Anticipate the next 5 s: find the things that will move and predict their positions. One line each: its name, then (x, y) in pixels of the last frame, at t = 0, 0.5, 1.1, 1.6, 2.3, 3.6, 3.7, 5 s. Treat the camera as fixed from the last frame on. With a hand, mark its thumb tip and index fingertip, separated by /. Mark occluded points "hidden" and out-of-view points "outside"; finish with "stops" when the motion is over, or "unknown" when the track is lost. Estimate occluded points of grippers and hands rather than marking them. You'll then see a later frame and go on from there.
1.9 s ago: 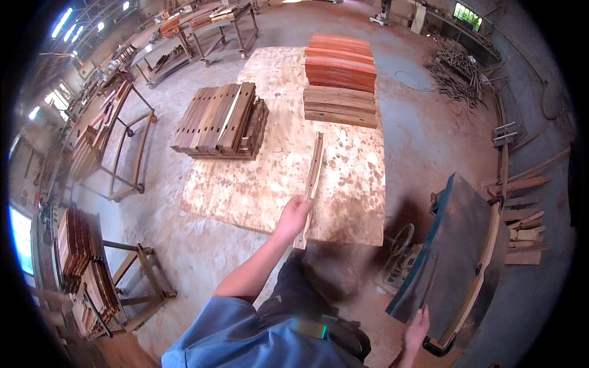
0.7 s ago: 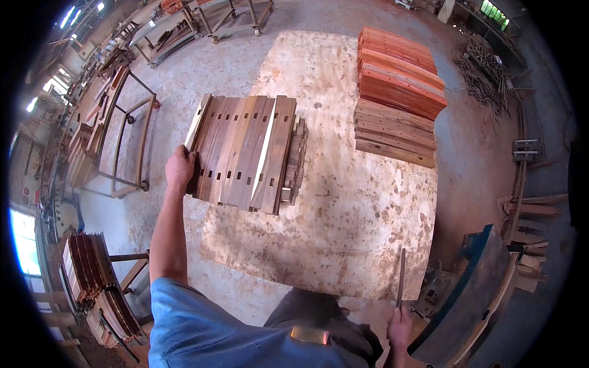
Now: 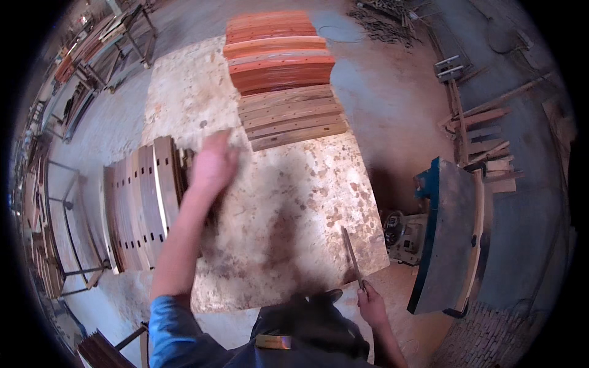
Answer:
thin dark push stick: (352, 258) (368, 276) (382, 280) (412, 296) (437, 330) (435, 332) (436, 331) (461, 264)
brown wooden slat with holes: (299, 135) (299, 135) (309, 136) (395, 227) (446, 281) (449, 273) (449, 273) (459, 206)
left hand: (235, 150)/(226, 131) (272, 136)/(267, 115) (286, 154)/(278, 148) (380, 248)/(386, 250) (438, 292)/(439, 290) (452, 276)/(447, 268) (452, 275)/(447, 267) (463, 202)/(458, 200)
right hand: (360, 292)/(363, 284) (367, 312)/(372, 304) (381, 313)/(385, 305) (412, 324)/(415, 313) (426, 354)/(429, 346) (430, 353)/(429, 346) (430, 352)/(430, 345) (458, 287)/(455, 283)

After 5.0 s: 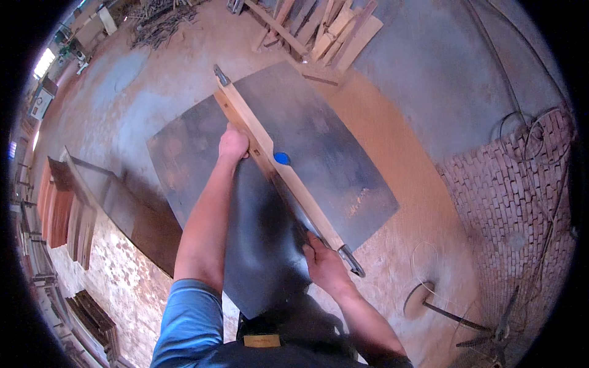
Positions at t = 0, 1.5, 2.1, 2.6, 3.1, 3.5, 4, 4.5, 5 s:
thin dark push stick: (291, 210) (234, 265) (147, 265) (161, 267) (181, 274) (193, 280) (198, 271) (212, 279) (306, 290)
brown wooden slat with holes: (245, 136) (84, 348) (84, 351) (84, 347) (84, 347) (84, 347) (84, 347) (84, 347) hidden
brown wooden slat with holes: hidden hidden hidden (91, 225) (91, 225) (91, 225) (88, 227) (102, 239) (184, 267)
left hand: (241, 129)/(238, 131) (105, 350)/(105, 351) (99, 352)/(98, 354) (94, 350)/(92, 352) (85, 247)/(75, 241) (89, 246)/(79, 239) (86, 248)/(78, 241) (101, 257)/(103, 256) (182, 289)/(185, 274)
right hand: (307, 247)/(310, 236) (255, 296)/(262, 276) (166, 295)/(172, 280) (178, 296)/(181, 282) (195, 313)/(203, 299) (203, 314)/(213, 302) (210, 310)/(219, 298) (228, 314)/(234, 300) (326, 325)/(327, 308)

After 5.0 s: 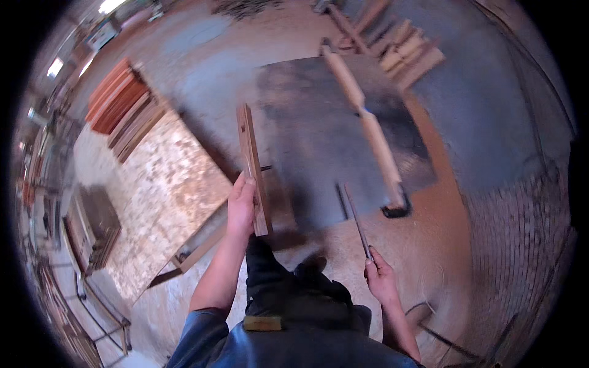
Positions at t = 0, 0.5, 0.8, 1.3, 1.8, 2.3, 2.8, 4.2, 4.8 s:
thin dark push stick: (357, 223) (408, 270) (397, 268) (390, 253) (387, 227) (373, 182) (357, 138) (315, 166) (238, 143)
brown wooden slat with holes: (253, 170) (367, 193) (360, 177) (364, 175) (354, 153) (338, 115) (329, 84) (79, 223) (72, 241)
left hand: (251, 180)/(257, 170) (376, 202)/(367, 190) (365, 181)/(354, 174) (369, 176)/(361, 176) (359, 148)/(351, 148) (342, 113)/(338, 113) (333, 86)/(326, 85) (93, 240)/(91, 242) (81, 256)/(77, 256)
right hand: (367, 262)/(369, 249) (402, 304)/(404, 294) (398, 304)/(399, 293) (396, 285)/(395, 275) (395, 257)/(394, 247) (381, 211)/(380, 206) (363, 162)/(363, 161) (328, 197)/(336, 189) (250, 169)/(255, 162)

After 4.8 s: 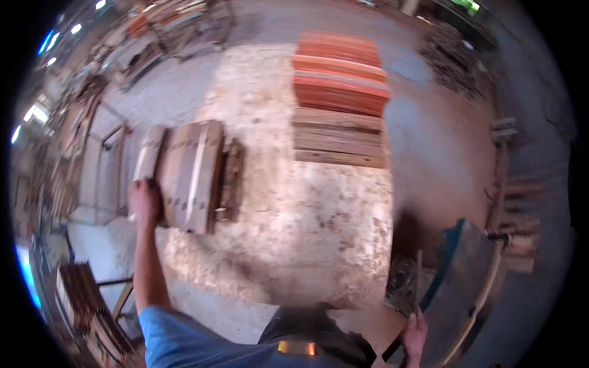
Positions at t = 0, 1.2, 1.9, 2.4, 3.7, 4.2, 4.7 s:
thin dark push stick: (418, 281) (415, 311) (417, 350) outside outside outside (437, 350)
brown wooden slat with holes: (338, 129) (342, 131) (419, 291) (432, 346) (438, 338) (450, 323) (464, 295)
left hand: (150, 188)/(144, 180) (316, 140)/(312, 132) (393, 295)/(397, 300) (420, 348)/(423, 344) (436, 340)/(438, 327) (450, 320)/(449, 313) (463, 294)/(461, 289)
right hand: (412, 314)/(414, 306) (404, 339)/(402, 336) outside outside outside outside outside/(424, 365)

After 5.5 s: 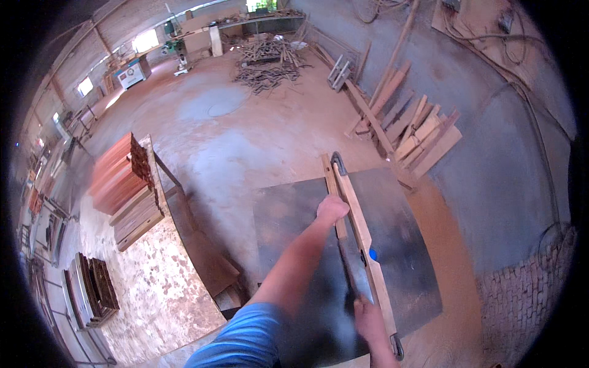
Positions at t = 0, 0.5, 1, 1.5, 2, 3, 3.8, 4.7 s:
thin dark push stick: (348, 270) (347, 316) (336, 310) (222, 302) (224, 290) (247, 310) (305, 345) outside
brown wooden slat with holes: (334, 197) (243, 286) (120, 316) (70, 302) (68, 297) (68, 297) hidden hidden
brown wooden slat with holes: hidden hidden hidden (120, 212) (120, 212) (124, 212) (177, 297) (363, 314)
left hand: (339, 209)/(333, 207) (247, 294)/(248, 291) (128, 323)/(127, 320) (77, 310)/(75, 311) (75, 295)/(65, 288) (122, 222)/(120, 219) (181, 304)/(191, 305) (361, 314)/(351, 307)
right hand: (356, 305)/(358, 297) (354, 343)/(357, 335) (350, 339)/(353, 327) (235, 336)/(245, 326) (236, 325)/(244, 317) (246, 343)/(258, 337) outside outside

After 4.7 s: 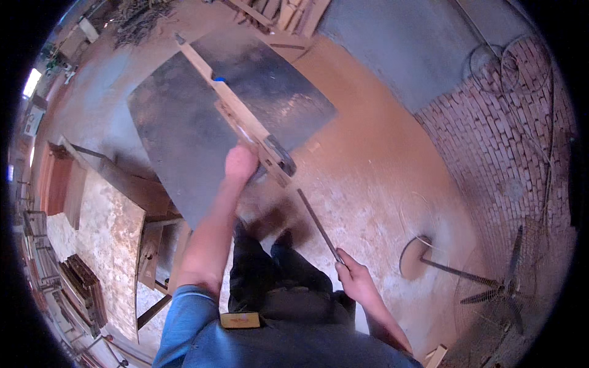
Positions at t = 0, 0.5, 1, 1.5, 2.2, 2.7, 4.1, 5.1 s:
thin dark push stick: (319, 226) (305, 213) (287, 190) (251, 147) (213, 105) (244, 161) (157, 161) (194, 173)
brown wooden slat with holes: (252, 144) (248, 138) (232, 122) (210, 93) (194, 67) (151, 121) (73, 299) hidden
left hand: (255, 146)/(245, 145) (251, 141)/(237, 137) (233, 119)/(224, 120) (212, 93)/(207, 97) (199, 70)/(194, 75) (158, 133)/(159, 124) (75, 296)/(68, 297) (91, 213)/(89, 216)
right hand: (338, 265)/(339, 253) (326, 248)/(326, 234) (302, 219)/(305, 210) (266, 175)/(273, 170) (223, 127)/(230, 122) (261, 193)/(265, 188) (167, 182)/(175, 185) (202, 208)/(215, 199)

